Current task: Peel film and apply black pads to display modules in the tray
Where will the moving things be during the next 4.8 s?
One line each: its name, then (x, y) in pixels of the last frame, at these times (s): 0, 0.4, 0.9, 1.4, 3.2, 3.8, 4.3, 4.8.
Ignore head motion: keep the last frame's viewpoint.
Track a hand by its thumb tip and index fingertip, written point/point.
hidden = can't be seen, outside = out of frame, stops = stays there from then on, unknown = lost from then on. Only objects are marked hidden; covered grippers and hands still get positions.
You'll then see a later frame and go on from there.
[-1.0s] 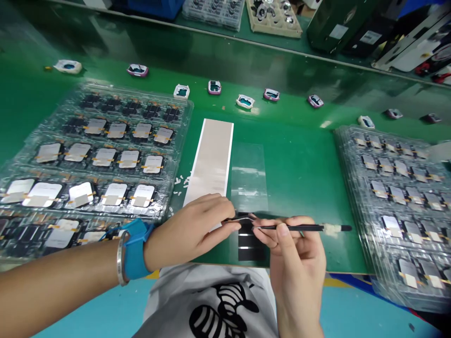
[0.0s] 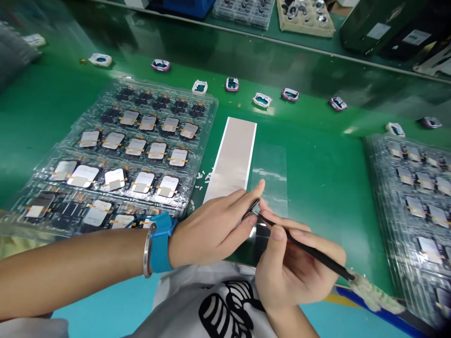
black tweezers with taped grip: (331, 264) (327, 261) (323, 261) (325, 261) (339, 272) (340, 228) (332, 229) (333, 227)
display module with orange flex cable: (250, 209) (251, 208) (251, 207) (250, 208) hidden (70, 213) stops
display module with orange flex cable: (97, 213) (97, 213) (97, 213) (97, 213) hidden hidden (262, 242) (261, 240)
right hand: (272, 228)/(296, 235) (270, 227)/(293, 233) (267, 229)/(291, 234) (271, 227)/(293, 233) (286, 239)/(301, 245) (301, 224)/(308, 223) (293, 225)/(299, 223) (293, 224)/(299, 223)

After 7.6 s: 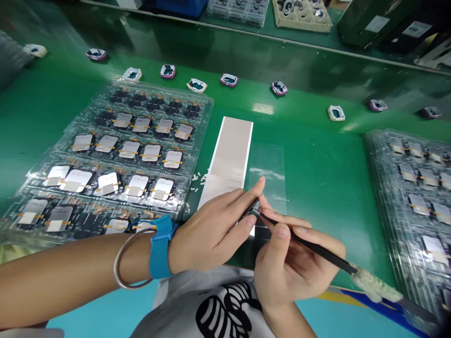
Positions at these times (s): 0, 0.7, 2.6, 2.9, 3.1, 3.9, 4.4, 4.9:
black tweezers with taped grip: (342, 264) (335, 268) (326, 264) (316, 262) (314, 261) (334, 222) (332, 220) (339, 234)
display module with orange flex cable: (249, 210) (250, 207) hidden (80, 229) (75, 229) (88, 222) stops
display module with orange flex cable: (117, 227) (117, 227) (117, 227) (117, 227) (117, 227) (253, 243) (260, 239) (264, 222)
right hand: (277, 224)/(299, 232) (276, 224)/(298, 235) (283, 228)/(313, 239) (280, 230)/(307, 243) (279, 229)/(307, 242) (292, 219)/(301, 217) (289, 219)/(298, 216) (317, 226)/(322, 227)

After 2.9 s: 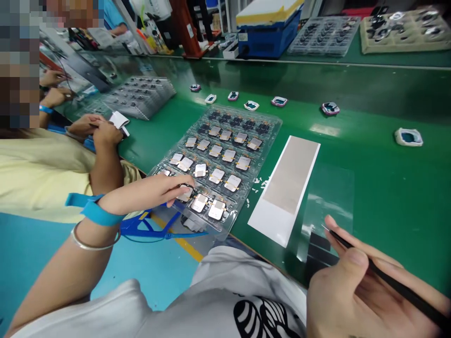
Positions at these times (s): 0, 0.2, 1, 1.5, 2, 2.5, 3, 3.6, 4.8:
black tweezers with taped grip: (395, 284) (391, 284) (430, 272) (427, 269) (437, 284) outside (447, 310) (437, 297) (425, 300)
display module with orange flex cable: (199, 202) (199, 202) (306, 255) (314, 257) (325, 237) (318, 227) (319, 226) (319, 223) (317, 222)
left hand: (189, 193)/(193, 193) (196, 195)/(200, 188) (309, 257)/(310, 259) (317, 260)/(312, 256) (332, 239)/(314, 240) (322, 232)/(347, 219) (324, 232)/(343, 208) (324, 229)/(341, 206) (317, 227)/(337, 204)
right hand: (348, 243)/(383, 264) (348, 242)/(383, 264) (360, 248)/(374, 251) (356, 247)/(370, 249) (400, 263)/(407, 269) (365, 258)/(407, 276) (353, 248)/(388, 263) (356, 245)/(385, 257) (345, 247)/(377, 257)

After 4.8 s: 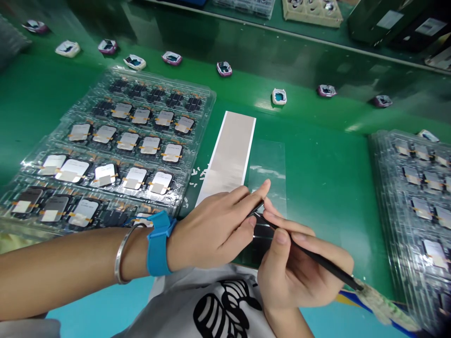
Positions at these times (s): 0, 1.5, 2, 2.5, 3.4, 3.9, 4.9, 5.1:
black tweezers with taped grip: (338, 272) hidden hidden hidden (331, 223) (337, 230) (356, 264) (353, 266)
display module with orange flex cable: (254, 208) (118, 209) hidden hidden (113, 217) stops
display module with orange flex cable: hidden (135, 231) (136, 229) (152, 226) (258, 238) (267, 209) (252, 204) (254, 204)
left hand: (255, 215)/(271, 183) (121, 203)/(131, 202) (136, 231)/(144, 223) (163, 223)/(176, 223) (258, 241)/(258, 237) (262, 212)/(255, 217) (256, 209)/(276, 199) (257, 212)/(275, 185)

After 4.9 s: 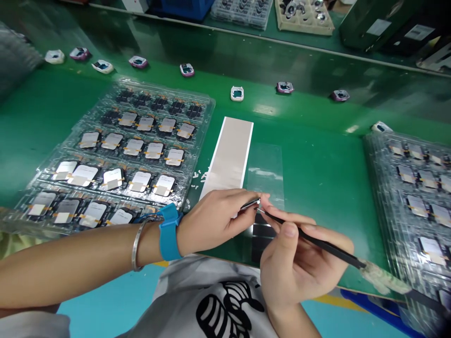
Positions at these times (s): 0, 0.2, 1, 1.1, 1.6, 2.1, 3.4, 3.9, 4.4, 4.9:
black tweezers with taped grip: (342, 254) (339, 256) (333, 253) (333, 252) (332, 257) (326, 257) (232, 234) (169, 268) (255, 278) hidden
clear plastic tray of silver-backed modules: (122, 158) (122, 158) (122, 158) (122, 158) (122, 158) (122, 158) (122, 158) (100, 174) (68, 186) (448, 229)
display module with orange flex cable: (66, 211) (66, 211) (66, 211) (66, 211) (66, 211) (66, 211) (66, 211) (41, 212) hidden outside
display module with orange flex cable: (93, 215) (93, 215) (93, 215) (93, 215) (93, 215) (93, 215) (93, 215) (76, 219) (3, 289) outside
display module with orange flex cable: (120, 219) (120, 219) (120, 219) (120, 219) (120, 219) (120, 219) (120, 219) (110, 225) (104, 263) outside
display module with orange flex cable: (249, 204) (252, 203) (253, 201) (253, 201) (252, 201) (252, 201) (133, 238) (136, 236) (165, 267) outside
left hand: (254, 208)/(273, 199) (254, 211)/(271, 185) (253, 209)/(271, 180) (253, 209)/(270, 181) (251, 208)/(271, 180) (250, 209)/(267, 179) (21, 188)/(2, 169) outside/(17, 177) unknown
right hand: (286, 222)/(307, 230) (281, 221)/(304, 230) (279, 218)/(298, 224) (279, 218)/(298, 225) (275, 220)/(298, 228) (272, 221)/(293, 229) (214, 221)/(209, 204) (141, 254)/(152, 242) (203, 268)/(236, 241) outside

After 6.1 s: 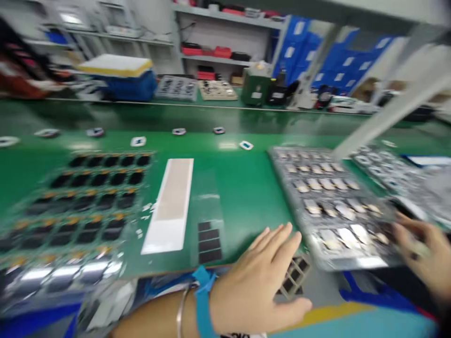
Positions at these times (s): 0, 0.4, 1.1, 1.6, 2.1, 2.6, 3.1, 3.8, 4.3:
black tweezers with taped grip: hidden (240, 239) (216, 217) (186, 205) (181, 206) (178, 212) (177, 210) (179, 211) (185, 199)
display module with orange flex cable: hidden (82, 272) (93, 265) (94, 228) (152, 202) (153, 204) (152, 207) (145, 199) (149, 204)
white backing sheet with beige film: (171, 202) (171, 202) (199, 195) (175, 196) (181, 191) stops
left hand: (297, 294)/(295, 233) (95, 266)/(98, 254) (98, 265)/(83, 265) (94, 239)/(92, 248) (159, 201)/(164, 201) (161, 201)/(164, 203) (159, 204)/(163, 207) (146, 194)/(148, 194) (149, 199)/(150, 202)

